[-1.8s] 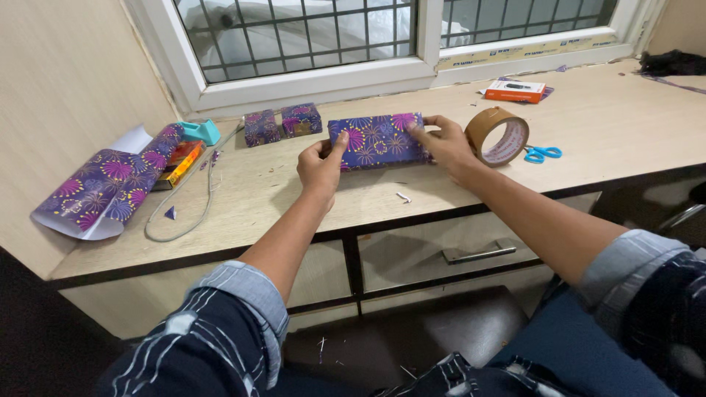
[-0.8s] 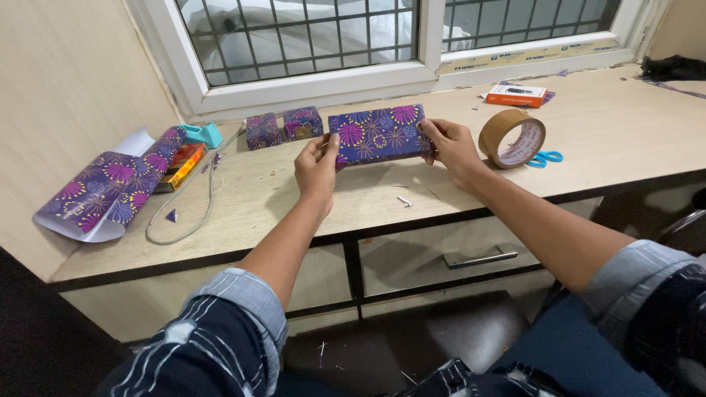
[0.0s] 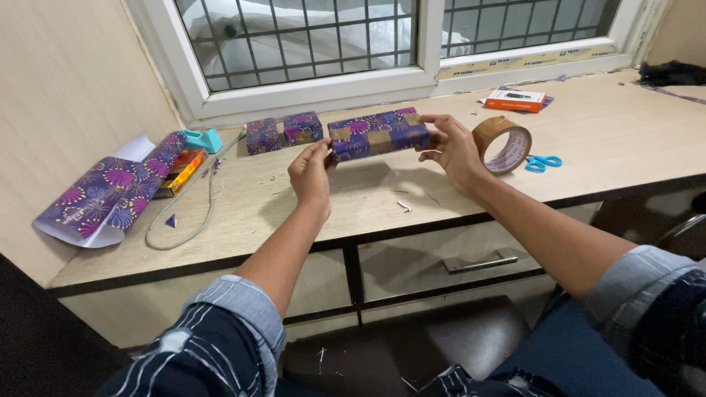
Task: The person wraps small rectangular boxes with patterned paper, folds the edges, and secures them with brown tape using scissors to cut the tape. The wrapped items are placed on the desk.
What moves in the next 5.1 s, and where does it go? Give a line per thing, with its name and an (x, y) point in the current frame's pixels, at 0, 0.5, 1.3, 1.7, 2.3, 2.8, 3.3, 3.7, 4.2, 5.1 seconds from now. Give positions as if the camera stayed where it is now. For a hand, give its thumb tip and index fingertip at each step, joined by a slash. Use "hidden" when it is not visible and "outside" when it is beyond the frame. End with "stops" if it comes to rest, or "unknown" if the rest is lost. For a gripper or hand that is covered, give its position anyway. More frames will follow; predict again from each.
purple wrapped gift box: (378, 133) (378, 133) (376, 127) (379, 123) (382, 122) (404, 129) (397, 141) (391, 142) (385, 139) (385, 130)
left hand: (327, 145)/(333, 142) (335, 143)/(333, 140) (373, 152)/(351, 129) (365, 151)/(351, 115) (367, 152)/(357, 129) (375, 166)/(372, 146) (357, 150)/(356, 133) (347, 142)/(349, 147) (342, 142)/(341, 146) (368, 143)/(355, 129)
right hand: (438, 125)/(423, 119) (424, 131)/(426, 122) (407, 158)/(413, 138) (409, 154)/(408, 132) (408, 154)/(405, 133) (451, 111)/(413, 128) (429, 133)/(423, 137) (431, 135)/(427, 139) (426, 133)/(420, 131) (403, 161)/(406, 145)

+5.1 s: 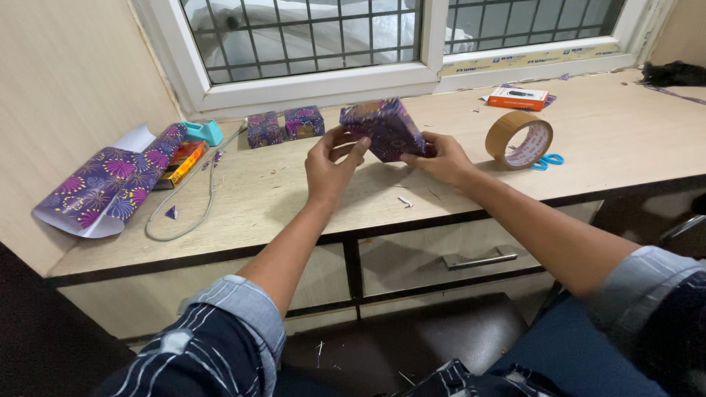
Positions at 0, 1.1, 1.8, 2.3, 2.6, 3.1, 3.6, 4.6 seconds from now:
purple wrapped gift box: hidden (363, 137) (339, 133) (348, 121) (351, 105) (360, 90) (341, 95) (341, 95)
orange and white box: (517, 98) (517, 98) (517, 98) (517, 98) (517, 98) (517, 98) (517, 98) (552, 70)
small purple wrapping paper sheet: (550, 99) (550, 99) (550, 99) (550, 99) (550, 99) (550, 99) (550, 99) (528, 68)
left hand: (368, 140)/(355, 127) (352, 143)/(350, 134) (348, 145)/(348, 136) (356, 154)/(352, 142) (368, 148)/(362, 136) (382, 152)/(376, 138) (384, 164)/(374, 165) (360, 161)/(354, 168)
right hand: (402, 159)/(406, 143) (396, 146)/(404, 131) (385, 153)/(375, 136) (378, 147)/(382, 128) (378, 140)/(376, 118) (382, 130)/(383, 106) (405, 104)/(402, 74) (551, 111)/(575, 73)

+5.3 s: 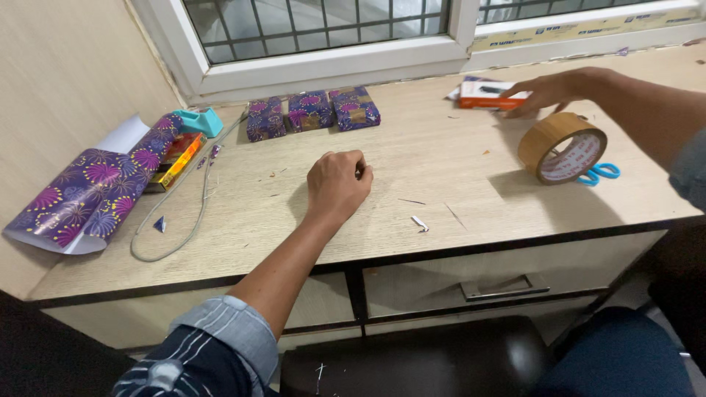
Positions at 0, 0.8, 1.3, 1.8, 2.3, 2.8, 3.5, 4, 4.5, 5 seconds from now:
orange and white box: (492, 95) (404, 145) (404, 166) (417, 148) (430, 151) (429, 156) stops
small purple wrapping paper sheet: (468, 89) (383, 134) (376, 158) (383, 169) (356, 155) (398, 145) (402, 160) (372, 177) (337, 170) (340, 173)
left hand: (367, 171)/(361, 179) (359, 171)/(353, 173) (354, 173)/(362, 148) (360, 176)/(369, 170) (346, 176)/(344, 181) (365, 159)/(364, 139) (368, 160)/(355, 142) (316, 155)/(315, 171) (293, 156)/(297, 168) (291, 157)/(300, 166)
right hand: (509, 119)/(503, 97) (440, 159)/(422, 148) (420, 179)/(425, 164) (421, 167)/(433, 142) (429, 165)/(446, 144) (419, 173)/(425, 139) (430, 161)/(436, 130) (439, 175)/(428, 176) (416, 174)/(428, 192) (410, 189)/(423, 205)

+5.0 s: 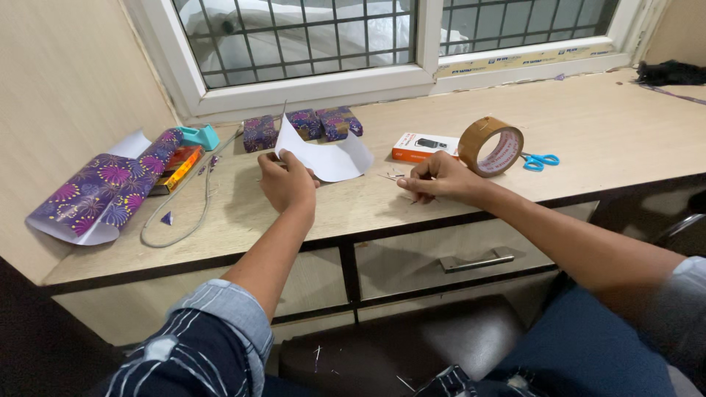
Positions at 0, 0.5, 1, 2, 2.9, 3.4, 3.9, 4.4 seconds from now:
orange and white box: (425, 148) (425, 148) (405, 160) (420, 112) (377, 163) stops
small purple wrapping paper sheet: (325, 154) (326, 155) (338, 159) (373, 156) (349, 172) (334, 158) (344, 156) (344, 155)
left hand: (281, 152)/(290, 161) (279, 151)/(288, 161) (299, 152)/(305, 161) (353, 168)/(325, 130) (343, 177)/(320, 140) (360, 178)/(357, 153) (360, 178)/(358, 160) (360, 179)/(357, 159)
right hand: (401, 182)/(413, 199) (400, 179)/(395, 157) (411, 177)/(412, 147) (418, 129)/(438, 102) (385, 185)/(376, 157) (387, 178)/(382, 157) (393, 175)/(389, 159) (394, 177)/(389, 161)

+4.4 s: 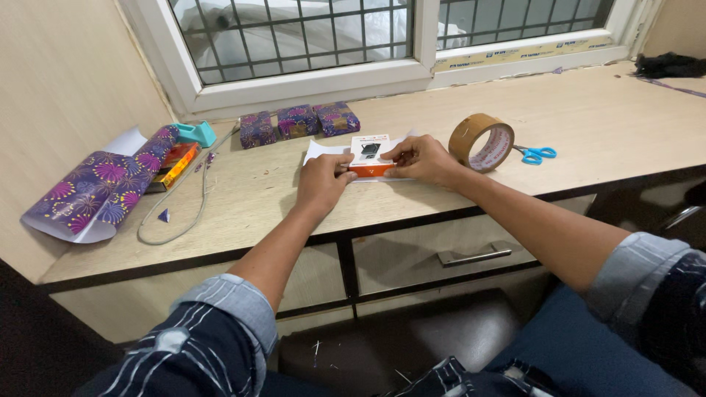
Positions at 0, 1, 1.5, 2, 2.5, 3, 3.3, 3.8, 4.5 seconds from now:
small purple wrapping paper sheet: (340, 153) (339, 154) (341, 162) (338, 156) (363, 153) (361, 156) (375, 159) (380, 158) (390, 159)
left hand: (355, 177)/(353, 157) (356, 177)/(354, 160) (324, 159)/(322, 137) (328, 161)/(317, 146) (367, 170)/(363, 162) (387, 174)/(361, 170) (378, 175)/(356, 168) (367, 172)/(363, 166) (359, 166)/(368, 170)
right hand: (389, 174)/(384, 159) (389, 174)/(386, 160) (388, 173)/(386, 161) (386, 176)/(383, 160) (384, 180)/(382, 163) (389, 176)/(389, 148) (413, 152)/(406, 131) (405, 155)/(404, 136) (410, 145)/(413, 126)

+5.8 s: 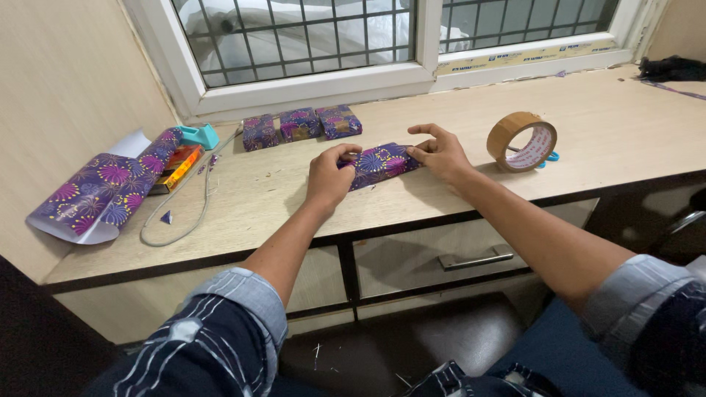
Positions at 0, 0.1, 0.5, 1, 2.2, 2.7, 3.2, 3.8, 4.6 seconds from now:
small purple wrapping paper sheet: (379, 164) (380, 165) (381, 164) (361, 167) (371, 166) stops
left hand: (346, 168)/(358, 148) (347, 168)/(358, 149) (357, 165)/(361, 152) (316, 157)/(317, 158) (342, 163)/(327, 159) (338, 165)/(327, 159) (336, 162)/(334, 158) (335, 163)/(340, 156) (367, 164)/(354, 169)
right hand: (408, 151)/(410, 133) (410, 150)/(409, 135) (413, 140)/(406, 131) (382, 171)/(376, 155) (400, 155)/(407, 138) (402, 153)/(406, 140) (405, 153)/(407, 140) (404, 147)/(407, 138) (377, 180)/(370, 168)

